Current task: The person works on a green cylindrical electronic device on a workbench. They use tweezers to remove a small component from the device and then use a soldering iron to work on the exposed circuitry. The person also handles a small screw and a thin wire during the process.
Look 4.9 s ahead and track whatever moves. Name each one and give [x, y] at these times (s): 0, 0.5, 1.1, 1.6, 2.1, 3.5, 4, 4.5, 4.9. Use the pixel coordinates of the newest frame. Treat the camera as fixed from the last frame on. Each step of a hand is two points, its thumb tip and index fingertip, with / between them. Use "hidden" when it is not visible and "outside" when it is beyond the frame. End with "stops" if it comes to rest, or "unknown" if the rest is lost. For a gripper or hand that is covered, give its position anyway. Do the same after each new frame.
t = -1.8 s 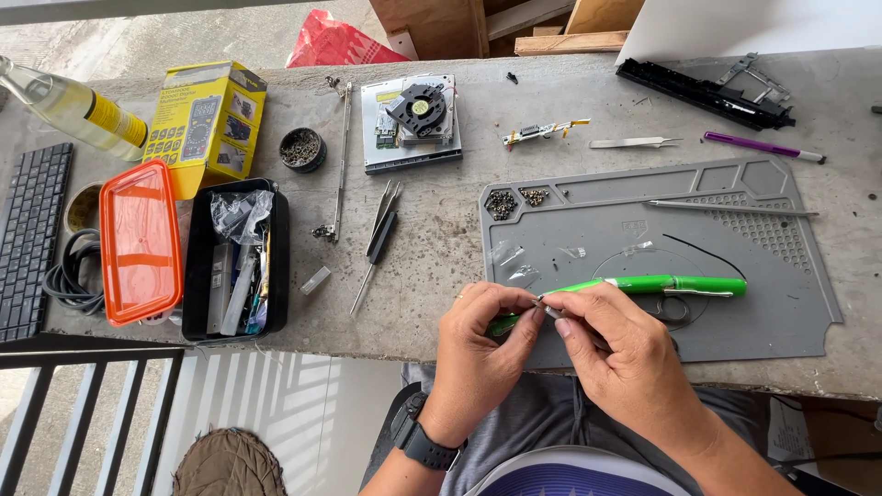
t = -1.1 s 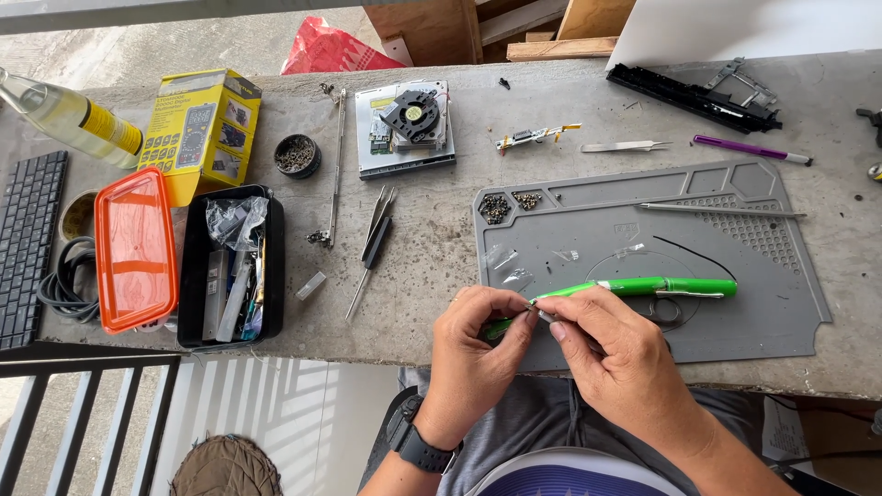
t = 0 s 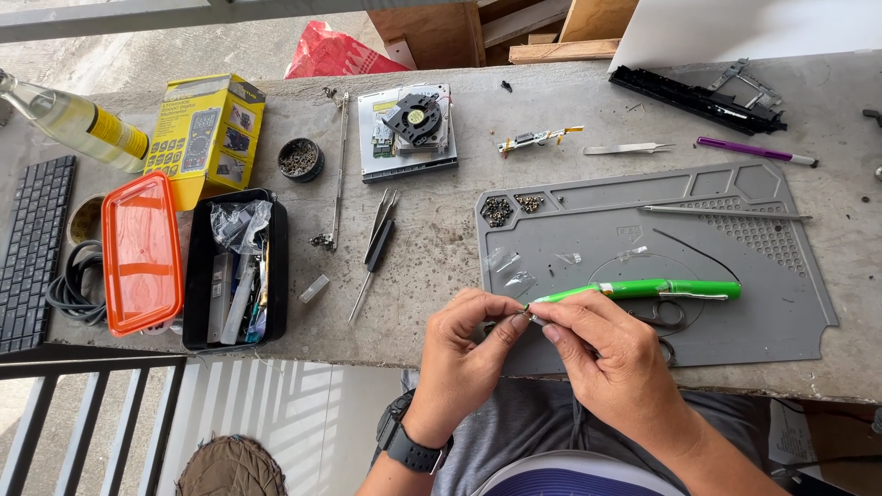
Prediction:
green cylindrical device: [608, 289] [607, 290] [607, 290] [607, 289] [606, 290] [615, 288] [665, 287] [659, 289] [609, 287]
silver craft knife: [575, 339] [572, 337] [581, 334] [586, 339] [588, 344] [568, 320] [584, 301] [568, 315] [619, 220]
right hand: [549, 325]/[534, 310] [548, 321]/[535, 305] [557, 323]/[541, 303] [560, 328]/[545, 309] [564, 333]/[548, 312] [566, 308]/[549, 309] [556, 300]/[541, 296] [555, 310]/[541, 308] [621, 241]/[609, 235]

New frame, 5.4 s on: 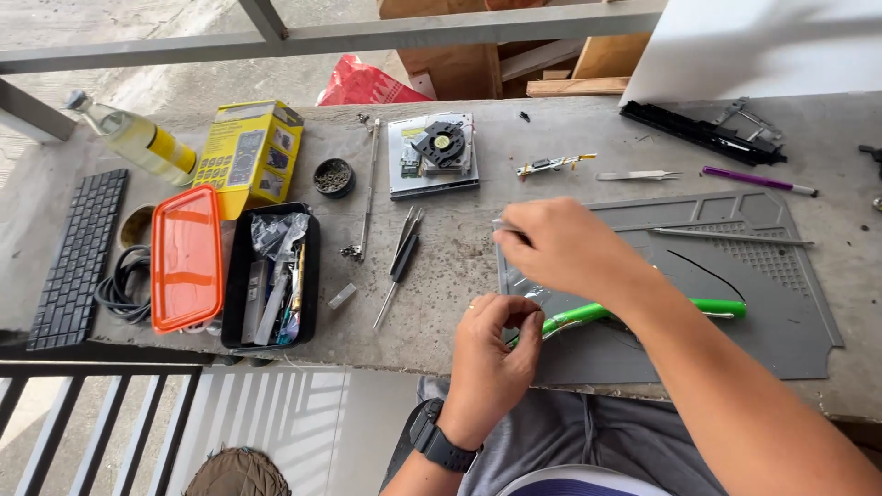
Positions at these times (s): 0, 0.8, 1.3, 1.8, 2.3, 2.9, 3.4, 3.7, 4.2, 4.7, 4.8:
green cylindrical device: [601, 310] [644, 303] stops
silver craft knife: [513, 230] [790, 263] [784, 302] [850, 307] [868, 356] [857, 360] [866, 363] [866, 363] [863, 362] [860, 362] [854, 361]
thin black wire: [711, 273] [711, 273] [749, 273] [810, 287] [814, 285] [819, 290] [818, 294] [817, 293] [811, 293] stops
left hand: [536, 317]/[538, 320] [553, 317]/[544, 300] [717, 303]/[735, 270] [782, 295]/[789, 295] [776, 296]/[789, 295] [782, 302]/[789, 304] [783, 302]/[785, 304] [782, 301]/[783, 302] stops
right hand: [504, 234]/[540, 248] [741, 256]/[725, 247] [736, 282]/[740, 271] [826, 306]/[824, 275] [834, 327]/[822, 293] [823, 329]/[805, 295] [831, 333]/[809, 299] [832, 332]/[810, 299] [829, 331]/[807, 297] [822, 332]/[801, 298] [820, 333]/[799, 298]

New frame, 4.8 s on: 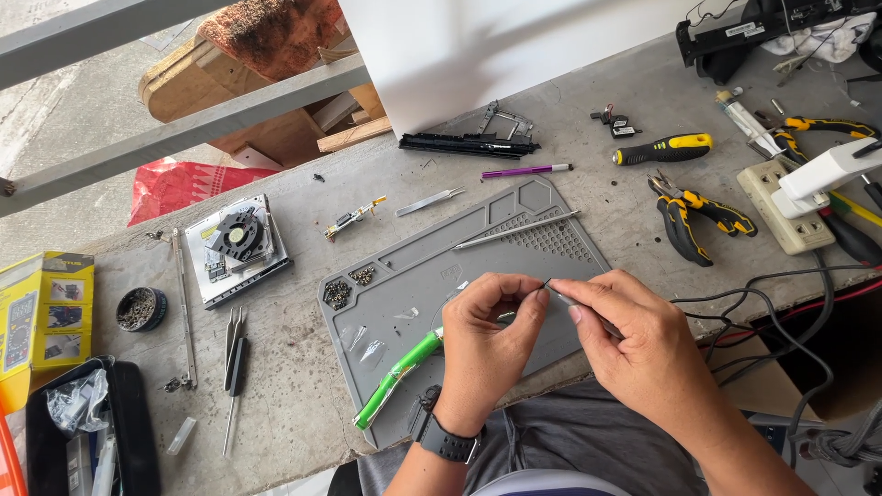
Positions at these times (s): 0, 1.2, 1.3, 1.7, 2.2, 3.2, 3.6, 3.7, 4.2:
silver craft knife: [608, 325] [597, 318] [597, 319] [609, 326] [616, 328] [604, 330] [624, 275] [633, 258] [633, 258]
right hand: [580, 308]/[554, 283] [575, 301]/[550, 277] [577, 301]/[551, 277] [585, 306]/[562, 283] [589, 310]/[565, 285] [581, 312]/[561, 284] [611, 267]/[608, 244] [621, 255]/[618, 237] [567, 290]/[561, 298]

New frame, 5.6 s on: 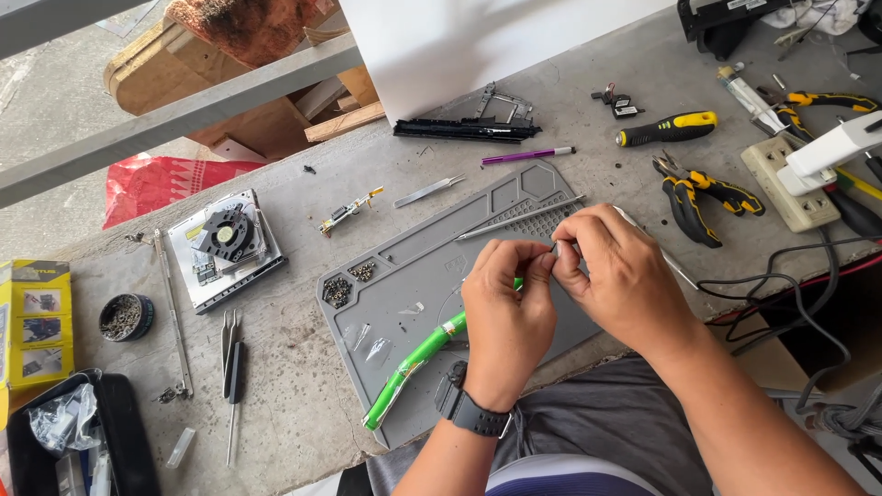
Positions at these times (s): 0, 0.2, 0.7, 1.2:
thin black wire: [554, 249] [550, 242] [535, 256] [511, 278]
left hand: [544, 250]/[549, 258] [539, 250]/[545, 254] [531, 266]/[536, 253] [502, 296]/[509, 291]
right hand: [569, 237]/[564, 243] [574, 225]/[568, 225] [627, 212]/[628, 195] [521, 285]/[522, 277]

